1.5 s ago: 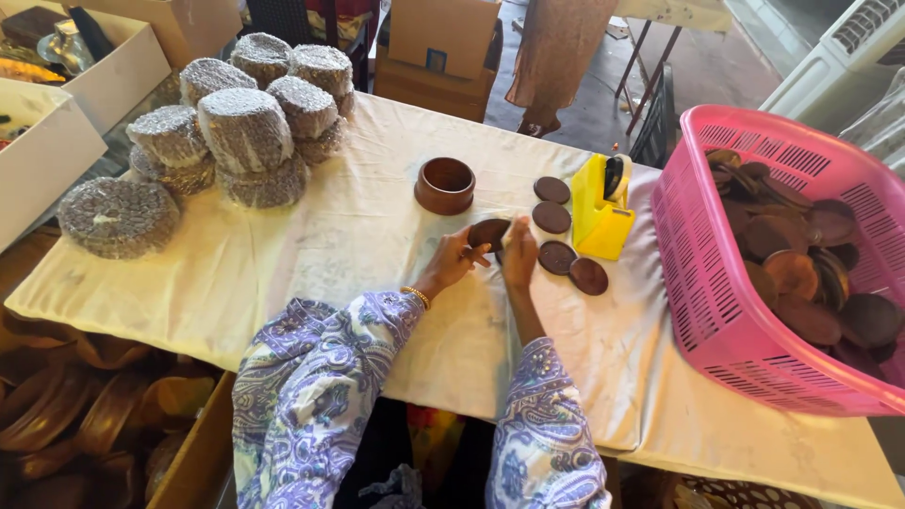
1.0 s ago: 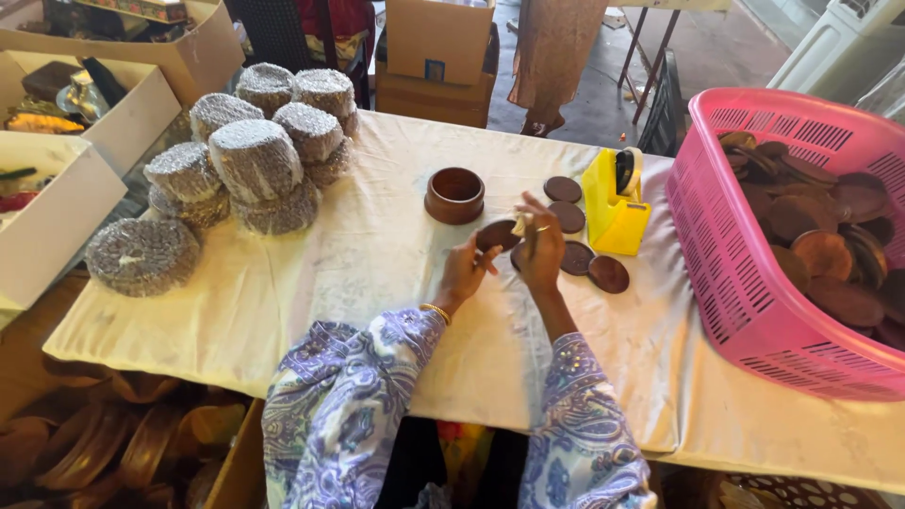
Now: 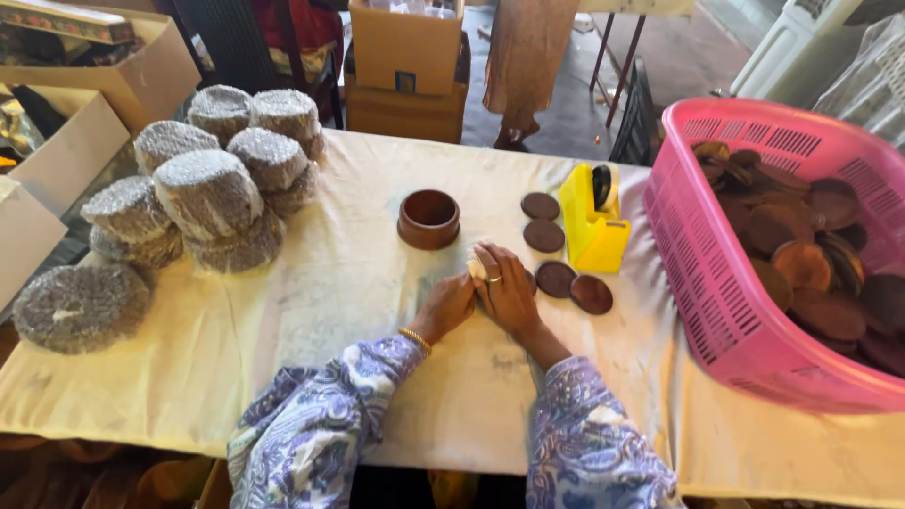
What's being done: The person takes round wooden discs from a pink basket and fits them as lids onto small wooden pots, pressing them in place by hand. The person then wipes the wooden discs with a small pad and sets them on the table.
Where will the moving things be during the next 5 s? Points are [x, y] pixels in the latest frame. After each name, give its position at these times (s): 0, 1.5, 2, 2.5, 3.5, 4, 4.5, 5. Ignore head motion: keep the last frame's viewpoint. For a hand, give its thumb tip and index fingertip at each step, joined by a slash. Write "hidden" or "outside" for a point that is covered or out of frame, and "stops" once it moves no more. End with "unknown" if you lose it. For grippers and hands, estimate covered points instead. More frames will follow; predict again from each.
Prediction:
small cream wiping pad: [477, 269] [462, 295] [496, 272] [497, 277] [495, 273] [488, 271] [458, 288] [490, 268]
left hand: [475, 293]/[474, 286] [468, 305]/[462, 304] [480, 286]/[472, 272] [475, 292]/[472, 281] [469, 279]/[465, 269] [472, 284]/[466, 277] [463, 299]/[465, 291] [468, 278]/[469, 270]
right hand: [479, 275]/[481, 249] [468, 295]/[469, 276] [499, 263]/[499, 258] [496, 277]/[493, 261] [495, 268]/[499, 271] [491, 272]/[487, 257] [482, 290]/[467, 274] [494, 268]/[491, 255]

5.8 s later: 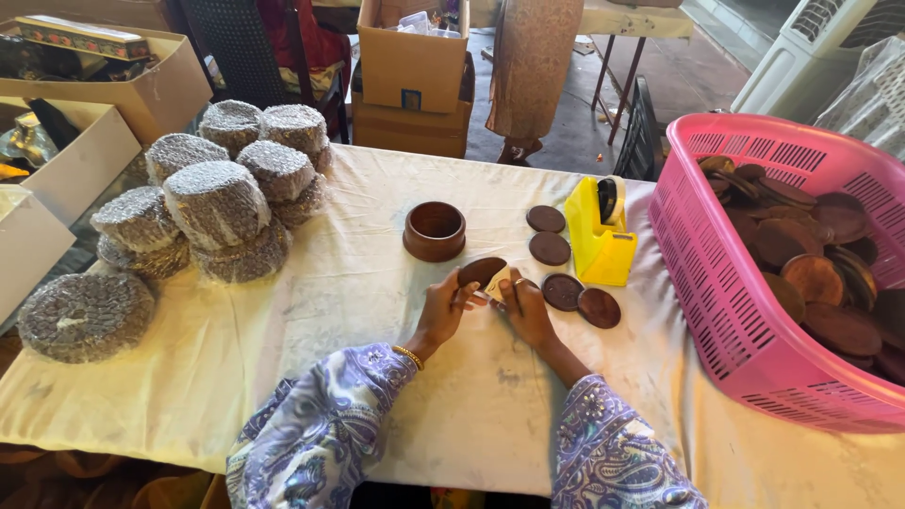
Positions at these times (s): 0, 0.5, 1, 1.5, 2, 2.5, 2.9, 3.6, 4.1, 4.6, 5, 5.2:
round dark wooden disc: [481, 273] [479, 286] [477, 289] [465, 272] [454, 284] [471, 295] [477, 293] [479, 300] [480, 281] stops
small cream wiping pad: [498, 283] [493, 281] [487, 288] [484, 287] [489, 280] [477, 284] [469, 291] [487, 280] [469, 278] [495, 269] stops
left hand: [475, 284]/[477, 274] [480, 293]/[477, 286] [473, 300]/[475, 291] [467, 274]/[455, 254] [424, 259]/[469, 262] [445, 266]/[487, 275] [449, 267]/[489, 269] [490, 306]/[495, 290] [483, 297]/[481, 284] [492, 301]/[485, 280] stops
right hand: [504, 281]/[503, 272] [499, 289]/[493, 276] [500, 291]/[498, 273] [487, 292]/[492, 278] [492, 290]/[496, 273] [484, 298]/[478, 282] [482, 303]/[473, 286] [498, 292]/[489, 269] [489, 292]/[476, 273] [502, 288]/[494, 270] [500, 290]/[493, 276] [499, 294]/[493, 278]

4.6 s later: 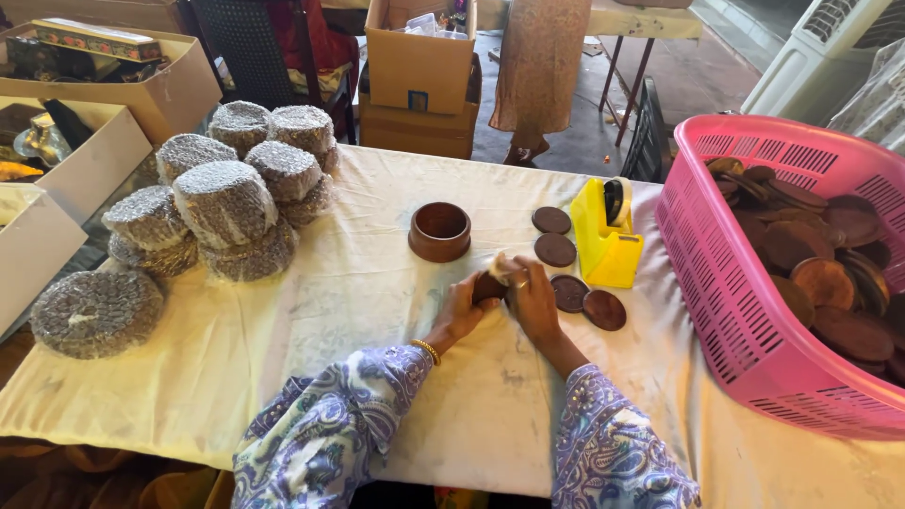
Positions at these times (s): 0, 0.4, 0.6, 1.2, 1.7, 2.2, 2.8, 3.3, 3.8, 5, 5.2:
round dark wooden disc: [489, 287] [487, 288] [488, 284] [482, 270] [485, 271] [496, 298] [493, 287] [500, 287] hidden [489, 299] [490, 291]
small cream wiping pad: [501, 267] [495, 271] [500, 271] [495, 278] [496, 283] [499, 282] [505, 277] [514, 271] [494, 293] [505, 280] [527, 271]
left hand: [497, 299]/[491, 279] [495, 300]/[489, 276] [493, 295]/[487, 273] [471, 266]/[475, 261] [475, 270]/[484, 262] [493, 284]/[496, 275] [494, 295]/[495, 274] [500, 298]/[501, 284] [495, 303]/[504, 295] [499, 311]/[494, 278] [494, 303]/[489, 274]
right hand: [508, 287]/[500, 268] [505, 289]/[499, 274] [504, 292]/[498, 277] [499, 287]/[500, 275] [500, 293]/[502, 279] [507, 291]/[507, 282] [509, 294]/[504, 282] [516, 282]/[512, 259] [502, 290]/[493, 266] [506, 290]/[507, 253] [517, 280]/[530, 248]

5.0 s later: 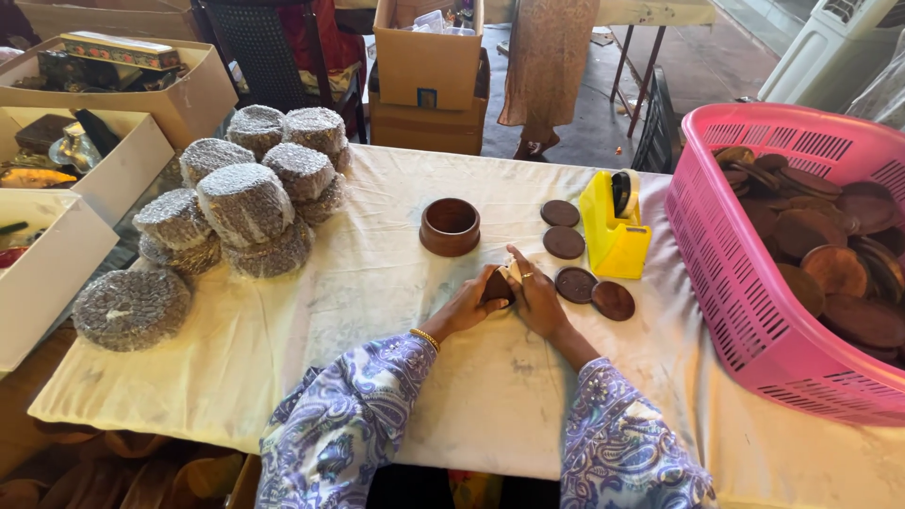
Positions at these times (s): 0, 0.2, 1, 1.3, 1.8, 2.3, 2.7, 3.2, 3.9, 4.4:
small cream wiping pad: [511, 270] [532, 260] [509, 283] [498, 276] [502, 274] [501, 274] [509, 269] [511, 272] [508, 274] [506, 277]
left hand: [506, 300]/[501, 268] [501, 292]/[496, 264] [500, 296]/[498, 278] [501, 292]/[493, 283] [499, 288]/[496, 276] [500, 291]/[497, 287] [499, 285]/[495, 280] stops
right hand: [512, 279]/[512, 244] [522, 270]/[534, 238] [514, 281]/[512, 262] [508, 285]/[491, 256] [517, 284]/[503, 260] [517, 286]/[502, 253] [518, 280]/[505, 249] [521, 271]/[513, 251] [519, 283]/[508, 252] [515, 278]/[505, 255]

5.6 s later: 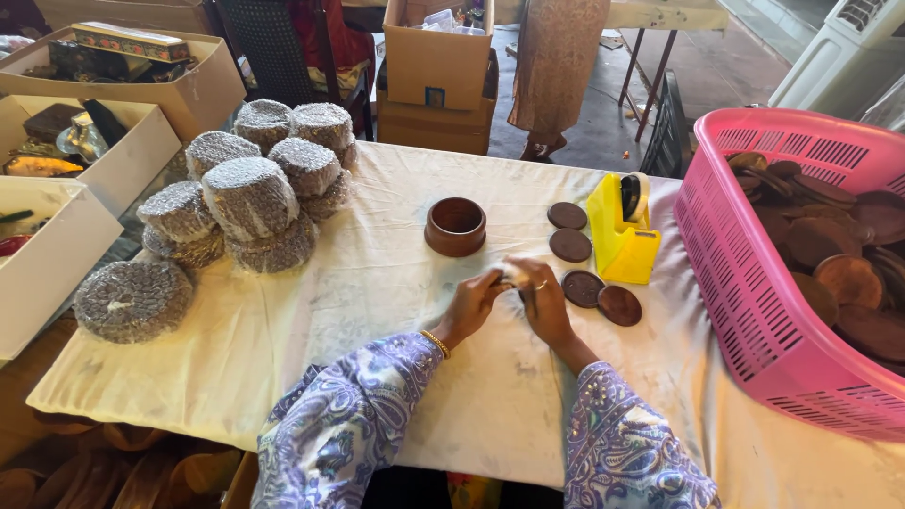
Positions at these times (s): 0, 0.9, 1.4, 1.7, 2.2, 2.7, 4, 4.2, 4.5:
round dark wooden disc: [502, 281] [503, 289] [485, 270] [494, 276] [504, 275] [502, 275] [499, 269] [496, 274] [500, 277]
small cream wiping pad: [509, 273] [507, 274] [510, 266] [499, 275] [497, 279] [512, 257] [488, 279] [504, 265] [510, 264]
left hand: [503, 286]/[502, 276] [505, 284]/[505, 272] [469, 253]/[490, 255] [468, 250]/[504, 246] [478, 253]/[512, 249] [474, 252]/[514, 255] [474, 257]/[509, 251] [479, 261]/[506, 255] [481, 261]/[511, 256]
right hand: [520, 282]/[511, 259] [521, 287]/[512, 251] [530, 281]/[519, 253] [505, 293]/[498, 269] [509, 288]/[502, 275] [518, 286]/[503, 259] [503, 292]/[494, 273] [509, 280]/[503, 262] [514, 282]/[505, 261]

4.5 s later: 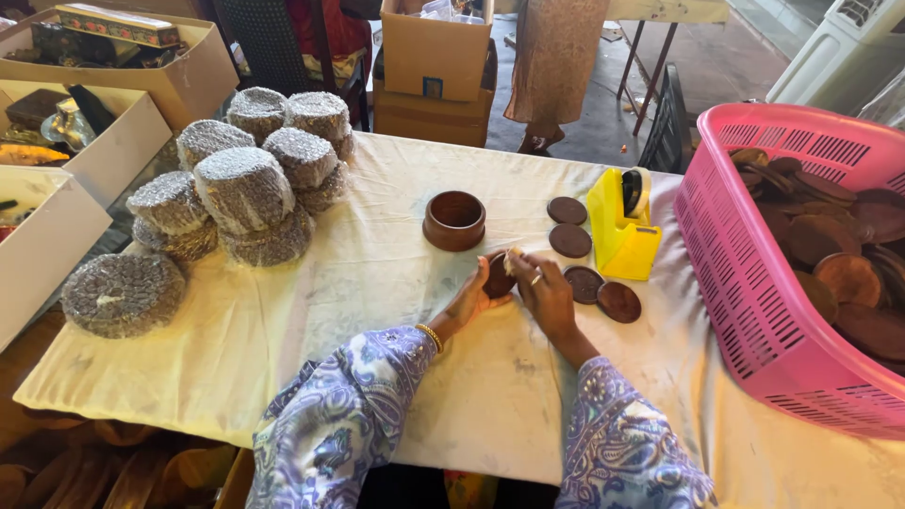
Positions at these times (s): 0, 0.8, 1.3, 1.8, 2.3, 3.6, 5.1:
round dark wooden disc: [499, 274] [501, 281] [485, 257] [486, 264] [491, 269] stops
small cream wiping pad: [511, 262] [509, 261] [494, 274] [503, 269] [502, 273] [487, 283] [484, 277]
left hand: [480, 258]/[510, 253] [497, 268]/[514, 259] [471, 249]/[487, 232] [476, 251]/[495, 238] [486, 260]/[501, 259] [475, 252]/[489, 264] [465, 246]/[497, 256]
right hand: [515, 280]/[506, 258] [515, 274]/[512, 261] [502, 285]/[498, 271] [507, 280]/[505, 265] [507, 283]/[504, 270] [505, 301]/[495, 289] [502, 297]/[486, 281]

